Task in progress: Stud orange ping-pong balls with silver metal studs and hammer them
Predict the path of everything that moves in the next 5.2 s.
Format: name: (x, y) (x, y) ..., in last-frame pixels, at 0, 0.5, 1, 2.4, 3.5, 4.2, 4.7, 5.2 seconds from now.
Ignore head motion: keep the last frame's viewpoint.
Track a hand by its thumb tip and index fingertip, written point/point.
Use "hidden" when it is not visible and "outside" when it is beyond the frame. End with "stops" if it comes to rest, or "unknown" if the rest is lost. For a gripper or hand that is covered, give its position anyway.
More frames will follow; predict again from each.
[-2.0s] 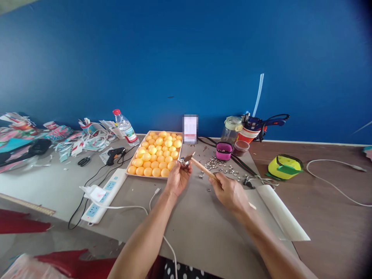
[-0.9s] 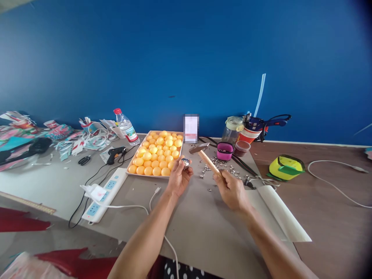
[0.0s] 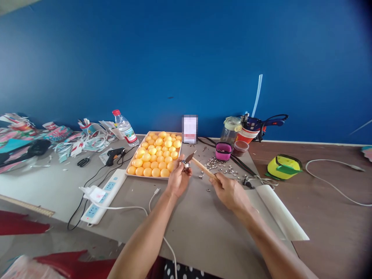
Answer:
wooden-handled hammer: (204, 169) (208, 163) (209, 162) (212, 160) (209, 161) stops
left hand: (184, 162)/(183, 155) (185, 162)/(184, 155) (182, 160)/(187, 157) (177, 159)/(186, 158) (179, 160)/(188, 159) stops

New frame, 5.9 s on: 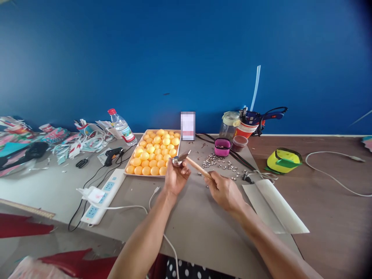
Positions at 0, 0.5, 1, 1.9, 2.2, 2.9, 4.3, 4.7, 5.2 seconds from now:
wooden-handled hammer: (199, 168) (202, 167) (205, 163) (203, 165) (204, 163) (205, 162) (205, 163) (204, 165) (200, 169)

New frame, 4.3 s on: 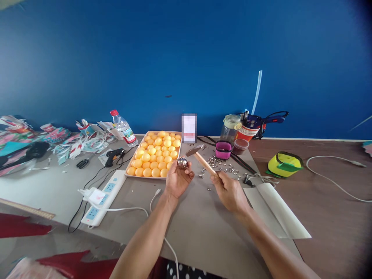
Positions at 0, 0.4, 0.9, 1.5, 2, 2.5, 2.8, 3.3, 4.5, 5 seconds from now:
wooden-handled hammer: (206, 165) (206, 167) (202, 171) (205, 166) (203, 167) (209, 162) (208, 163) (208, 163) (206, 164) (206, 165)
left hand: (178, 160)/(185, 159) (174, 159)/(185, 164) (173, 159)/(183, 163) (177, 159)/(183, 166) (184, 162)/(184, 158) (186, 164)/(185, 154) (181, 161)/(183, 153) (183, 162)/(184, 156) (179, 160)/(184, 157) (179, 161)/(183, 158)

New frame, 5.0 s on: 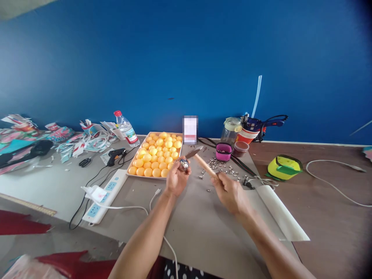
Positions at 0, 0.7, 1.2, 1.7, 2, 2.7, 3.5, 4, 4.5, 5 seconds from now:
silver-studded ball: (184, 165) (182, 166) (183, 165) (181, 167) (182, 167) (185, 164) (186, 164) (191, 169) stops
left hand: (179, 161)/(183, 159) (178, 162)/(181, 158) (179, 161)/(183, 159) (184, 165)/(184, 163) (184, 166)/(184, 164) (176, 159)/(187, 157) (185, 164)/(186, 164) (199, 174)/(193, 163) (198, 173)/(189, 158) (198, 173)/(191, 163)

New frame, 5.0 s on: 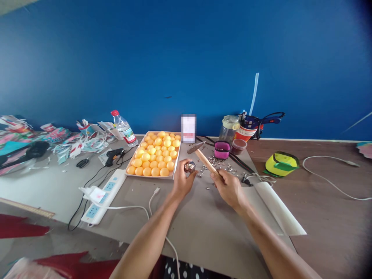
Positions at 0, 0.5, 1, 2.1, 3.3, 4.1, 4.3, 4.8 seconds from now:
silver-studded ball: (189, 167) (183, 162) (179, 164) (182, 165) (178, 165) stops
wooden-handled hammer: (206, 161) (208, 160) (202, 169) (205, 164) (204, 168) (206, 165) (206, 166) (201, 170)
left hand: (197, 172)/(190, 161) (178, 158)/(185, 162) (171, 157)/(183, 161) (178, 159)/(183, 157) (169, 158)/(180, 161) (170, 157)/(182, 160) (170, 157)/(181, 161) (170, 157)/(178, 163)

